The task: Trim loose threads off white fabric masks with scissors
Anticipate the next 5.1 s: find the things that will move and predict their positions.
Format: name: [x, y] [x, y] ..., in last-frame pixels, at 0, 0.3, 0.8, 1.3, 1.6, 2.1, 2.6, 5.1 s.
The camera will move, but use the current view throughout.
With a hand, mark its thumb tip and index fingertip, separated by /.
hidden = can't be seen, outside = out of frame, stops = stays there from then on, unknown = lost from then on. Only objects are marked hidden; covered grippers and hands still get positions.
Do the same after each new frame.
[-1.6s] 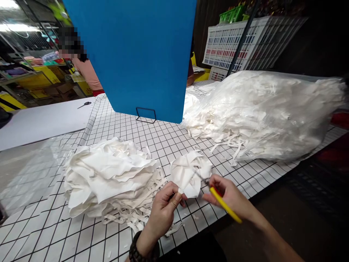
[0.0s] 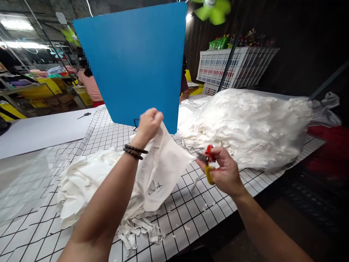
red and yellow handled scissors: [207, 161] [187, 198] [194, 211] [175, 201] [184, 201] [186, 215] [185, 216] [186, 145]
white fabric mask: [162, 166] [162, 181] [161, 185] [161, 183] [162, 185] [161, 185] [161, 185] [125, 170]
left hand: [160, 115]/[158, 122] [178, 188]/[182, 209] [176, 207]/[181, 208] unknown
right hand: [200, 164]/[204, 157] [192, 195]/[189, 192] [186, 216]/[186, 203] [164, 207]/[172, 195] [175, 206]/[181, 199] [182, 226]/[190, 210] [181, 226]/[190, 213] [187, 148]/[187, 145]

